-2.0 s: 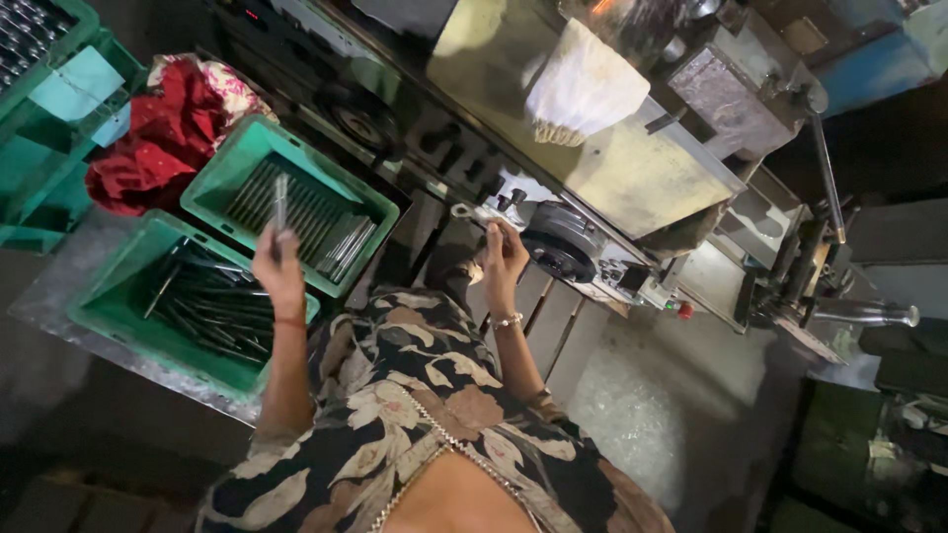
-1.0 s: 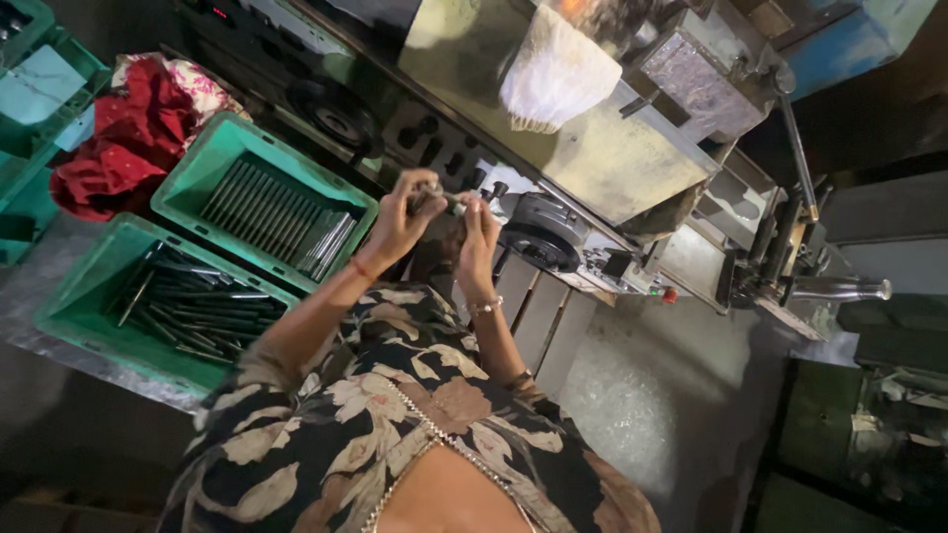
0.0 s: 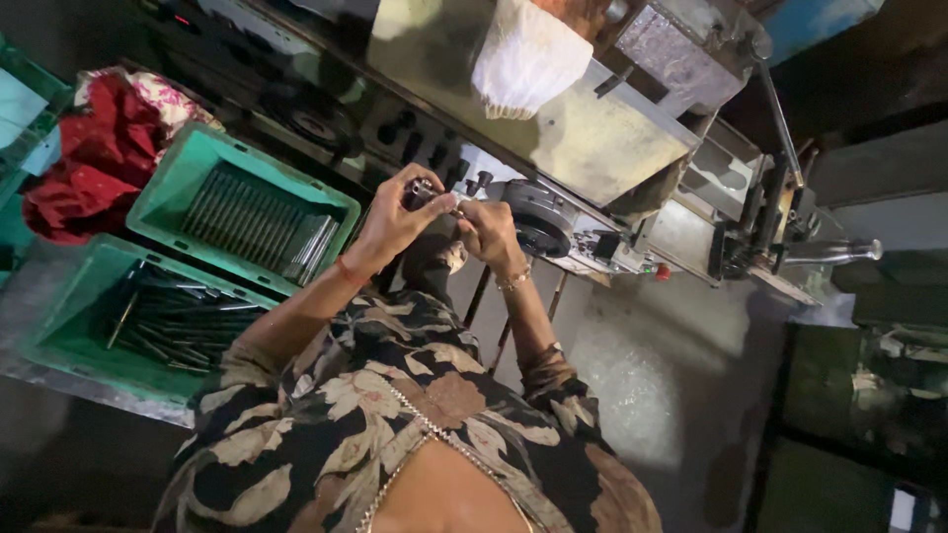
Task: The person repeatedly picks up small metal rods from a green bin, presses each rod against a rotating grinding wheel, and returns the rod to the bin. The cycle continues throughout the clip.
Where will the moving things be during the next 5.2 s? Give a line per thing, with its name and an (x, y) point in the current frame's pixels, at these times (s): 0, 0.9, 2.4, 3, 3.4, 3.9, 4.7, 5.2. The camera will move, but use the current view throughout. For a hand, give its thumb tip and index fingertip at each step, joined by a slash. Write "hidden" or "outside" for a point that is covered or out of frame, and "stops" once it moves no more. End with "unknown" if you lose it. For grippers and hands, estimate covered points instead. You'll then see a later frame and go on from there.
steel rod: (419, 190) (448, 186) outside outside outside outside outside outside
ring-shaped metal clamp with screw: (438, 200) (469, 204) hidden hidden hidden hidden hidden outside
long metal tailstock lever: (781, 123) (781, 123) (764, 122) (760, 123) (763, 121) stops
left hand: (453, 198)/(440, 193) (480, 198)/(472, 196) outside outside outside outside outside outside
right hand: (459, 220)/(460, 211) (485, 236)/(482, 252) (797, 154)/(786, 171) (801, 165)/(781, 181) (802, 165)/(787, 178) (803, 166)/(781, 185) (795, 170)/(778, 190) (803, 167)/(784, 184)

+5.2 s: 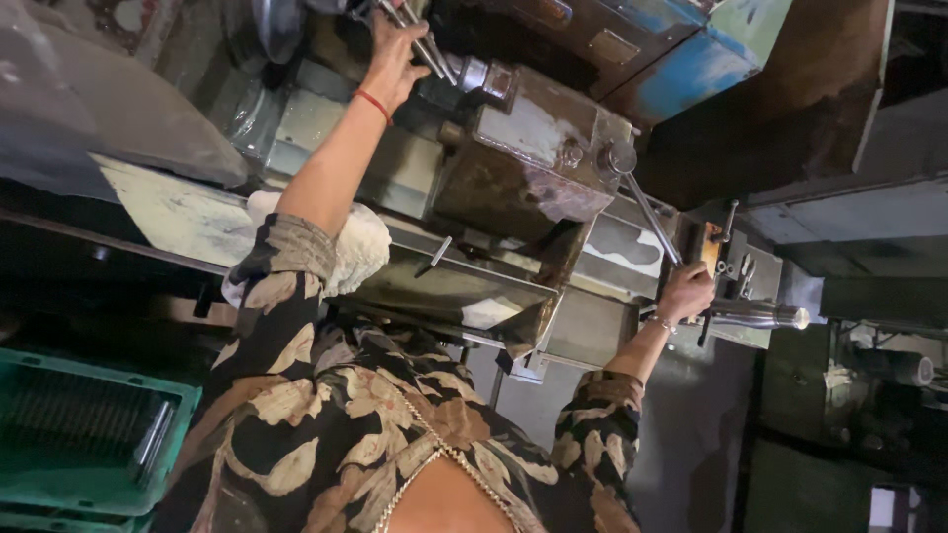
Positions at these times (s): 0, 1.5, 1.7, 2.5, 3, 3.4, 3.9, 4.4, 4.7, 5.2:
steel rod: (425, 40) (387, 37) (387, 37) (379, 33) (379, 33) (379, 33) hidden hidden hidden hidden
steel rod: (413, 40) (372, 37) (373, 38) (321, 123) (150, 302) (50, 381) (46, 449) outside outside (136, 445)
ring-shaped metal clamp with screw: (394, 4) (347, 17) (347, 16) (337, 15) (337, 15) hidden hidden hidden hidden hidden
ring-shaped metal clamp with screw: (381, 4) (331, 17) (331, 18) (323, 106) (152, 297) (64, 380) (58, 434) (15, 453) (15, 440) (222, 329)
left hand: (434, 11)/outside (388, 2)/outside (388, 0)/outside (355, 122)/(350, 144) (185, 291)/(150, 297) (70, 348)/(82, 378) (70, 408)/(43, 441) outside/(9, 450) outside/(10, 432) (165, 421)/(149, 399)
right hand: (709, 254)/(695, 267) (703, 257)/(684, 270) (693, 265)/(677, 282) (534, 358)/(529, 353) (351, 316)/(353, 309) (85, 351)/(94, 371) (53, 404)/(51, 415) (20, 449)/(21, 430) outside (247, 335)/(253, 325)

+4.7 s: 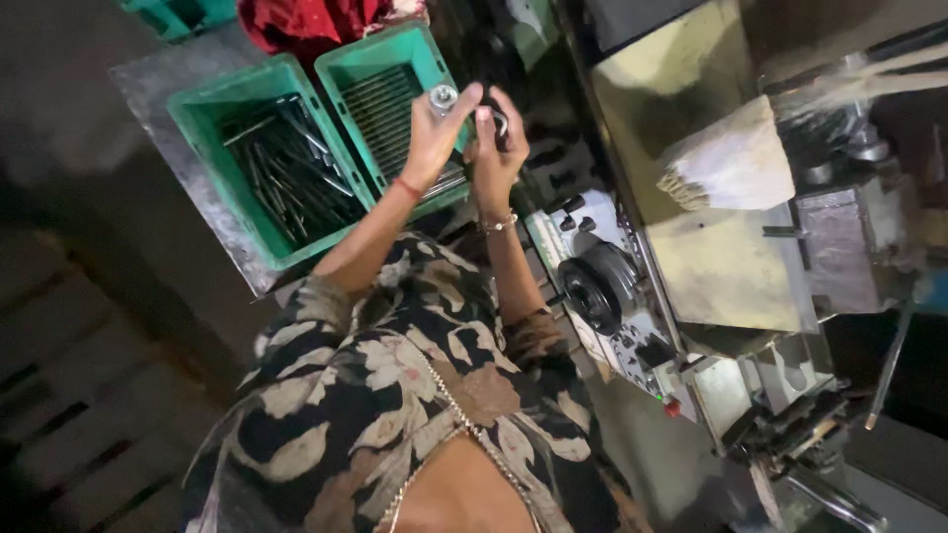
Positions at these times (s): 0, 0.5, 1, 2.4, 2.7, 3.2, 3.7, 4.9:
steel rod: (441, 101) (426, 181) hidden hidden hidden hidden hidden hidden
steel rod: hidden hidden hidden (503, 207) (514, 206) (474, 208) (502, 209) (524, 241)
ring-shaped metal clamp with screw: (492, 113) (611, 163) (613, 268) (547, 181) (525, 210) (520, 185) (530, 215) (536, 260)
left hand: (474, 90)/(460, 105) (458, 185)/(462, 162) (330, 184)/(327, 155) (543, 188)/(546, 167) (522, 224)/(529, 194) (530, 180)/(519, 181) (536, 221)/(528, 213) (545, 254)/(534, 250)
right hand: (486, 105)/(491, 89) (631, 180)/(628, 178) (616, 268)/(613, 266) (567, 206)/(563, 197) (551, 198)/(533, 218) (543, 205)/(539, 211) (528, 238)/(547, 236) (529, 294)/(518, 301)

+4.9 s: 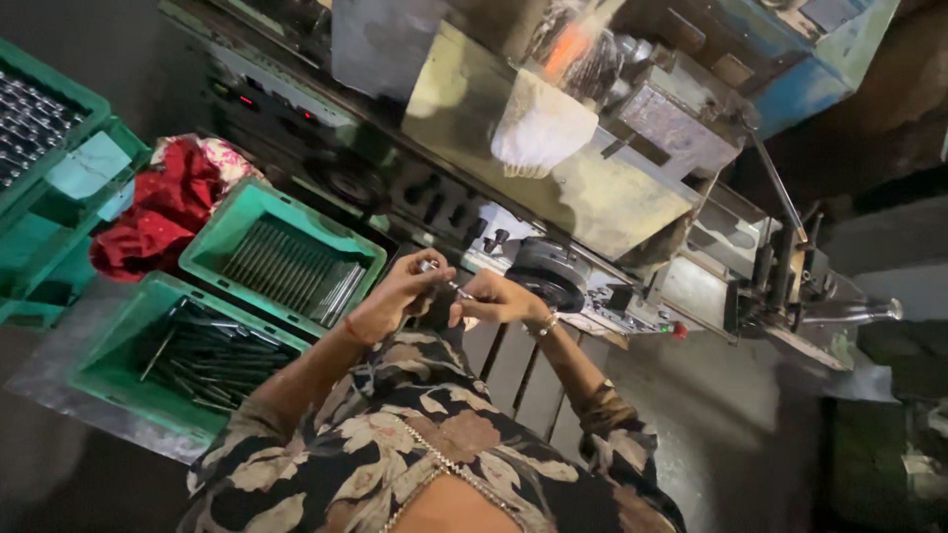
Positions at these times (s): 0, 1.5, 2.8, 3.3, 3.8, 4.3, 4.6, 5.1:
steel rod: hidden hidden (584, 27) (578, 41) (606, 27) (574, 38) (577, 30) (578, 25)
steel rod: (425, 272) (592, 64) (587, 63) (587, 60) (620, 24) (591, 33) (593, 26) (599, 22)
ring-shaped metal clamp with screw: hidden hidden (563, 11) (563, 17) outside (556, 17) stops
ring-shaped metal clamp with screw: (444, 280) hidden hidden hidden (600, 4) (567, 18) (566, 13) (571, 9)
left hand: (448, 270)/(439, 274) (601, 11)/(578, 13) (596, 7)/(588, 12) (599, 17)/(586, 11) (625, 11)/outside (595, 14)/(569, 1) (595, 4)/outside outside
right hand: (456, 309)/(455, 321) (800, 210)/(790, 231) (806, 220)/(795, 237) (803, 218)/(790, 240) (811, 216)/(797, 238) (814, 213)/(798, 236) (798, 221)/(784, 246) (796, 244)/(780, 255)

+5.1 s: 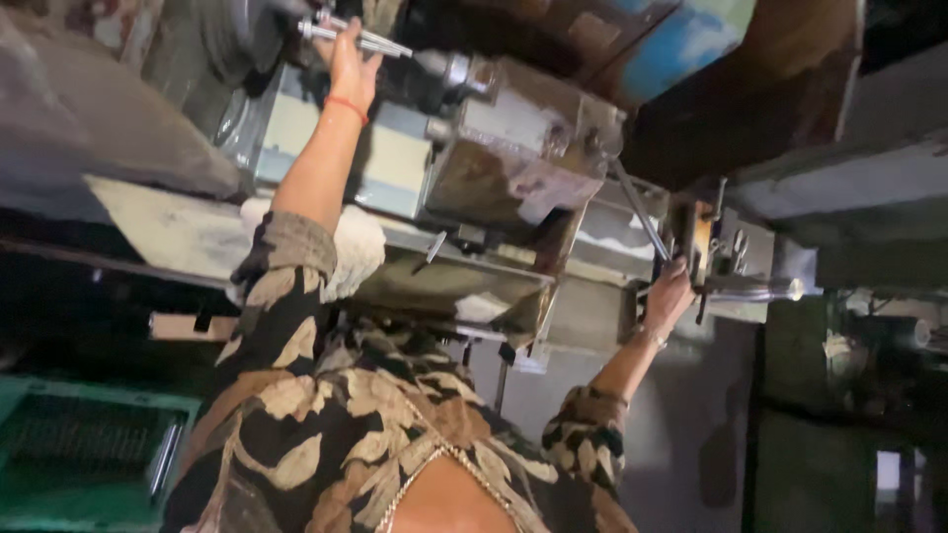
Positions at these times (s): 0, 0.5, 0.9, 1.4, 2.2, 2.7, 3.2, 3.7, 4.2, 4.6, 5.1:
steel rod: (348, 40) (362, 42) (213, 211) (94, 378) (26, 482) (54, 451) (159, 447) hidden hidden hidden hidden
ring-shaped metal clamp with screw: (308, 28) (259, 112) (210, 194) (102, 365) (34, 477) (39, 445) (258, 403) (299, 421) (309, 411) (296, 409) (300, 411)
left hand: outside outside (253, 208)/(248, 228) (120, 353)/(113, 369) (28, 442)/(45, 469) (80, 446)/(99, 448) (131, 447)/(138, 438) (193, 417)/(188, 396) (175, 443)/(134, 396) (140, 426)/(109, 399) (111, 425)/(28, 402)
right hand: (681, 258)/(669, 264) (549, 348)/(541, 353) (539, 352)/(524, 353) (148, 382)/(158, 394) (39, 465)/(29, 472) (23, 461)/(26, 445) (294, 406)/(295, 398) (329, 424)/(329, 416) (336, 417)/(337, 408) (322, 412)/(324, 403) (327, 416)/(329, 406)

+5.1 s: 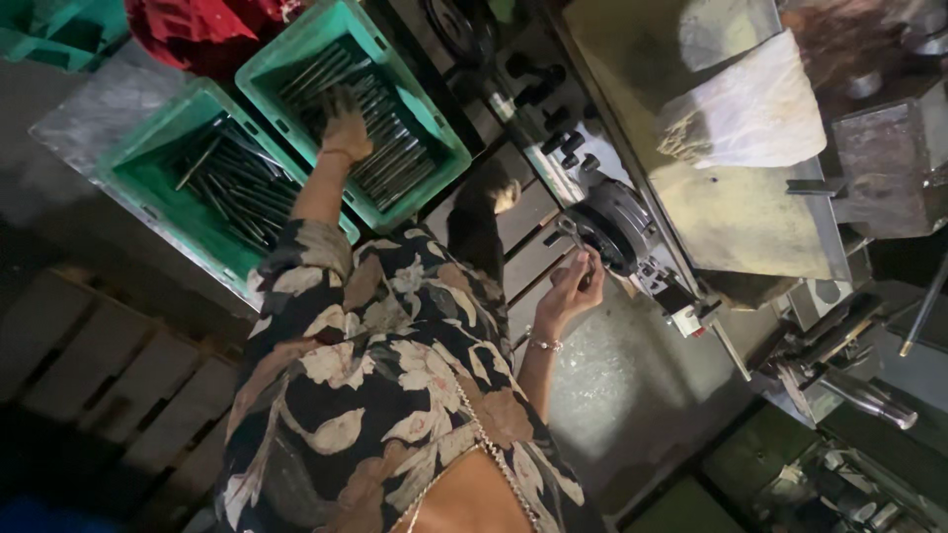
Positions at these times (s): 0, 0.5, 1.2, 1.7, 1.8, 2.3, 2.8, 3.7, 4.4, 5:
steel rod: hidden hidden hidden hidden hidden hidden hidden hidden (285, 223) (524, 215)
ring-shaped metal clamp with screw: (572, 234) (591, 217) (576, 197) (567, 195) (569, 192) (566, 197) (571, 196) (547, 223) (525, 241) (554, 214)
left hand: (390, 128)/(356, 58) (364, 110)/(363, 74) (345, 99)/(333, 46) (344, 69)/(345, 65) (336, 68)/(334, 54) (398, 56)/(392, 61) (408, 94)/(406, 100) (260, 202)/(237, 195) (284, 220)/(278, 211) (533, 225)/(543, 189)
right hand: (584, 253)/(581, 246) (601, 235)/(599, 228) (589, 215)/(586, 208) (579, 212)/(577, 206) (581, 210)/(580, 203) (579, 212)/(579, 207) (582, 214)/(580, 207) (560, 239)/(560, 230) (537, 260)/(536, 250) (574, 242)/(572, 224)

